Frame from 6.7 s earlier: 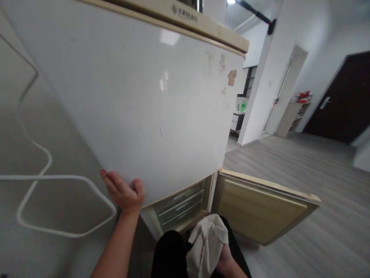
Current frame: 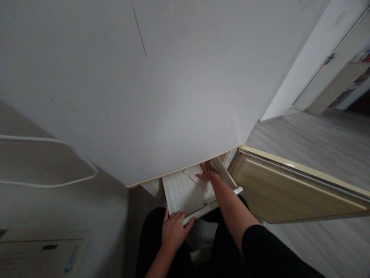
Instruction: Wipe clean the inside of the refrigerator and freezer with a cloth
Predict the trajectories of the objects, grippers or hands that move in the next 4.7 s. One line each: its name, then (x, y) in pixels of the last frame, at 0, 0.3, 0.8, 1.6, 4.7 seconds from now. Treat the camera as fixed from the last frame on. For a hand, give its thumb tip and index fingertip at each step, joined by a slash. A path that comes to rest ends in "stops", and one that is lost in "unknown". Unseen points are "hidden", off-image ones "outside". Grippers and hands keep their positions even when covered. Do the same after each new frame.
white cleaning cloth: (199, 175) (200, 177) (201, 179) (203, 182) hidden
left hand: (193, 217)/(188, 219) (193, 216)/(188, 218) (193, 216)/(188, 214) (193, 216)/(186, 213) (188, 214)/(182, 204)

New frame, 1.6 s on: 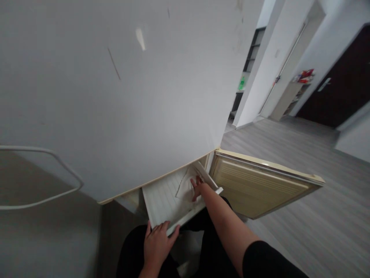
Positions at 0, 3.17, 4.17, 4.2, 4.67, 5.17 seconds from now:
white cleaning cloth: (188, 190) hidden (201, 195) (201, 195) (198, 180) (196, 182)
left hand: (178, 225)/(171, 224) (173, 224)/(166, 215) (176, 225)/(170, 216) stops

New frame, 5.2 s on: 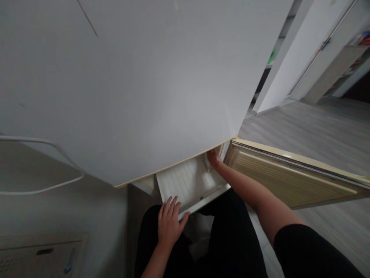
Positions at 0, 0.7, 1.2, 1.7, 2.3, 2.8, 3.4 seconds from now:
white cleaning cloth: (208, 171) (210, 196) (174, 212) (214, 191) (216, 189) (214, 190) hidden
left hand: (187, 213)/(181, 204) (187, 213)/(182, 204) (173, 220)/(170, 206) (176, 218)/(175, 213) (176, 218)/(176, 215) (176, 218)/(176, 215) (148, 229)/(143, 219)
right hand: (208, 161)/(202, 158) (220, 200)/(217, 193) (168, 231)/(163, 214) (220, 191)/(220, 184) (224, 187)/(222, 183) (222, 190)/(220, 183) (153, 229)/(159, 209)

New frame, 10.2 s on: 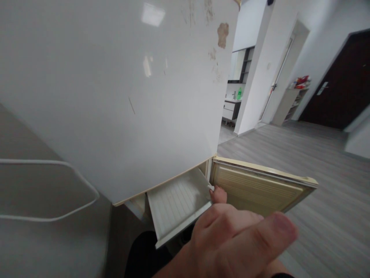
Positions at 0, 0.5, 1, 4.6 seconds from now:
white cleaning cloth: (211, 188) (212, 188) (206, 230) hidden
right hand: (211, 190)/(214, 190) (213, 190)/(214, 190) (218, 224)/(210, 223) unknown

